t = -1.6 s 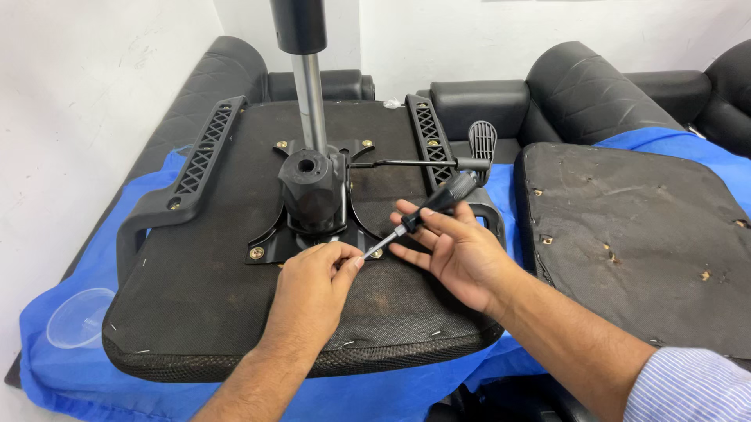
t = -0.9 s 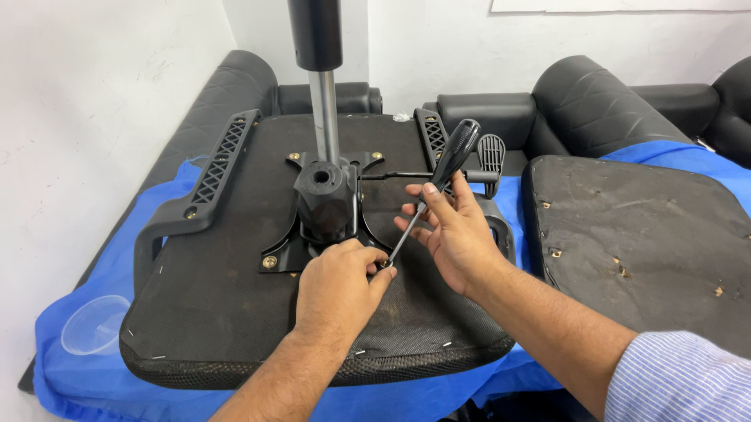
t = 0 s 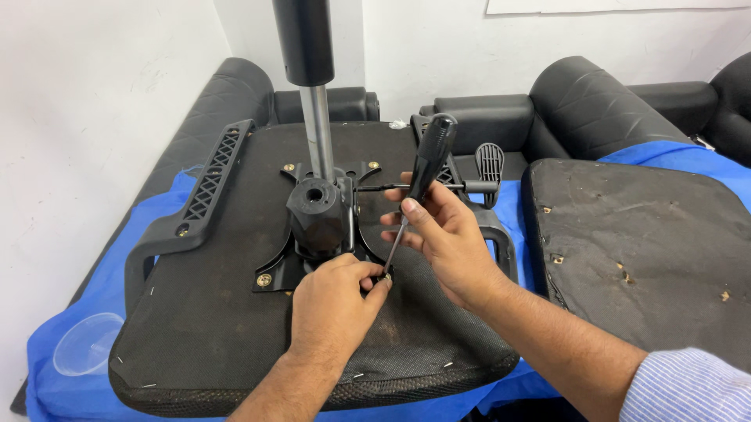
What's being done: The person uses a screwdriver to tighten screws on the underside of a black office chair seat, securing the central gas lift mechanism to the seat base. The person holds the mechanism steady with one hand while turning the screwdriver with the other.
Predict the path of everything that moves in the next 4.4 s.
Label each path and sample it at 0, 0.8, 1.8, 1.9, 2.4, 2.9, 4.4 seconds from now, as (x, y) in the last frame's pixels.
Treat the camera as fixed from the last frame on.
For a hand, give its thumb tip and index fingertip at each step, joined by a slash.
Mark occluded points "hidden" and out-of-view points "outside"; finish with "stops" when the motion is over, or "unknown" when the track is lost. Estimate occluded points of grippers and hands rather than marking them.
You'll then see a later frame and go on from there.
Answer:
black-handled screwdriver: (418, 190) (416, 189) (399, 197) (395, 197) (406, 196) (417, 194) (412, 192)
left hand: (388, 283)/(381, 275) (343, 255)/(291, 232) (343, 244)/(300, 232) (344, 244)/(299, 233) (343, 243)/(298, 234) (343, 244)/(299, 235) (343, 244)/(297, 224)
right hand: (407, 200)/(399, 179) (407, 204)/(397, 182) (384, 215)/(374, 190) (383, 220)/(378, 188) (389, 213)/(385, 213) (400, 212)/(395, 203) (396, 212)/(395, 198)

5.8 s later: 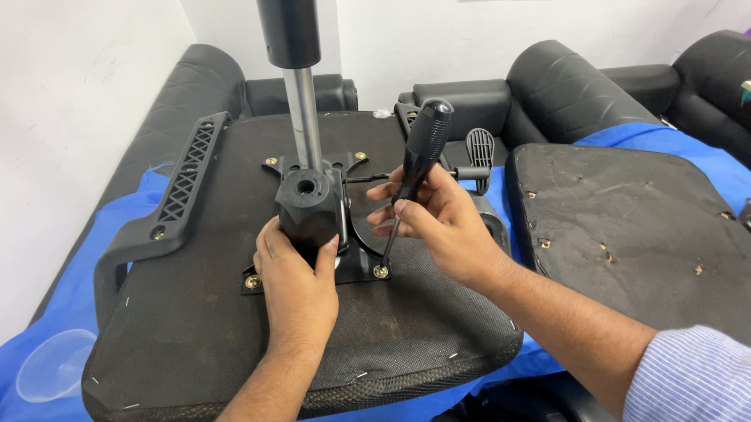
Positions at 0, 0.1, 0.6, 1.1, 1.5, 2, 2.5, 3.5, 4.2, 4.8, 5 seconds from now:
black-handled screwdriver: (412, 182) (412, 180) (404, 182) (388, 186) (405, 184) (394, 187) (389, 189) (388, 187) (389, 187) (393, 188) (395, 187)
right hand: (401, 204)/(391, 178) (402, 204)/(392, 179) (392, 199)/(383, 190) (375, 212)/(365, 190) (393, 205)/(380, 193) (375, 209)/(362, 198) (371, 204)/(367, 212) (365, 204)/(353, 183) (368, 191)/(367, 206) (368, 192)/(366, 200) (373, 187)/(373, 205)

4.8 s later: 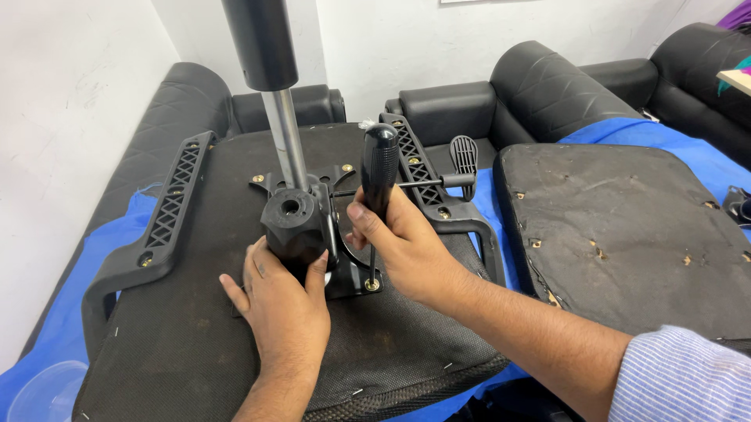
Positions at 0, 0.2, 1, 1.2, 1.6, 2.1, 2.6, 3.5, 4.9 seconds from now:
black-handled screwdriver: (377, 199) (379, 199) (390, 198) (395, 197) (381, 203) (381, 199) (383, 199) (378, 196) (372, 203)
right hand: (352, 205)/(351, 213) (357, 200)/(358, 217) (366, 200)/(361, 201) (366, 192)/(367, 201) (341, 189)/(363, 218) (360, 185)/(363, 204) (348, 194)/(350, 200) (355, 187)/(349, 182) (347, 205)/(360, 204)

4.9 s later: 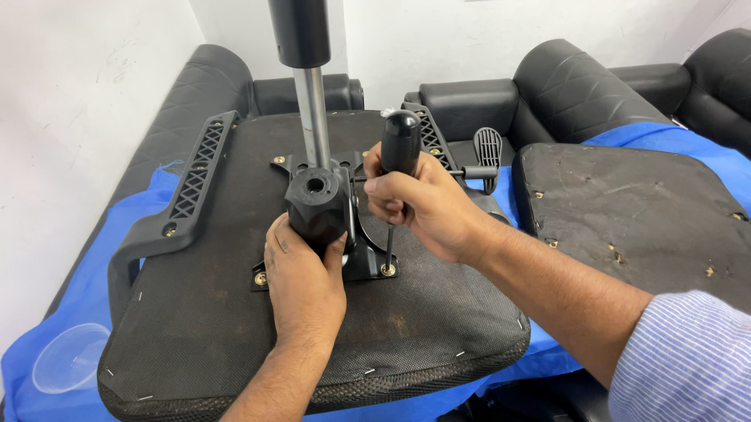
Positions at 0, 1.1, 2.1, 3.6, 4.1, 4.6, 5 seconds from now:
right hand: (371, 185)/(383, 186) (374, 171)/(372, 161) (382, 172)/(373, 171) (376, 180)/(383, 146) (381, 195)/(376, 152) (370, 197)/(376, 154) (387, 201)/(377, 147)

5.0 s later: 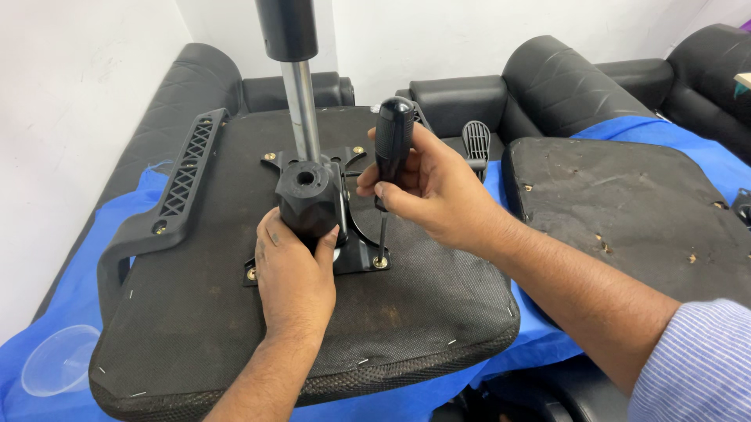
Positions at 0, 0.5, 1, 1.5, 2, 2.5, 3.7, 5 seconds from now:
black-handled screwdriver: (388, 175) (380, 173) (386, 173) (385, 174) (386, 173) (400, 169) (398, 202) (397, 194)
left hand: (336, 233)/(284, 216) (337, 228)/(286, 211) (338, 231)/(284, 213) (342, 230)/(291, 210) (341, 232)/(290, 214) (343, 235)/(295, 217) (355, 235)/(308, 189) (357, 221)/(313, 199)
right hand: (382, 193)/(372, 139) (369, 195)/(367, 155) (380, 196)/(366, 148) (370, 191)/(365, 157) (369, 186)/(366, 159) (384, 178)/(376, 136) (370, 167)/(364, 153) (370, 153)/(358, 157)

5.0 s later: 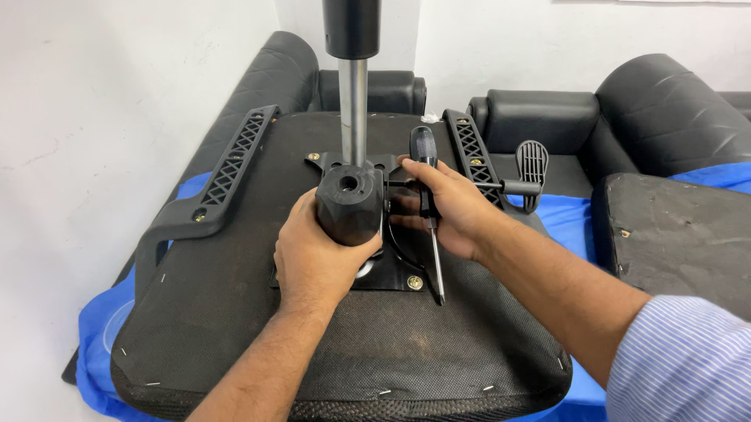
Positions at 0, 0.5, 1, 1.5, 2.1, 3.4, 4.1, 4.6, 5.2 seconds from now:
black-handled screwdriver: (429, 207) (480, 170) (460, 182) (424, 189) (423, 190) stops
left hand: (381, 230)/(341, 201) (380, 226)/(334, 198) (385, 234)/(333, 202) (385, 239)/(334, 203) (387, 238)/(332, 207) (418, 273)/(411, 257) (413, 278)/(406, 265) stops
right hand: (407, 161)/(395, 163) (476, 119)/(462, 142) (455, 133)/(447, 160) (410, 169)/(404, 176) (409, 220)/(400, 192) (415, 223)/(400, 194) (410, 214)/(407, 198) (403, 217)/(395, 182) (409, 219)/(397, 181)

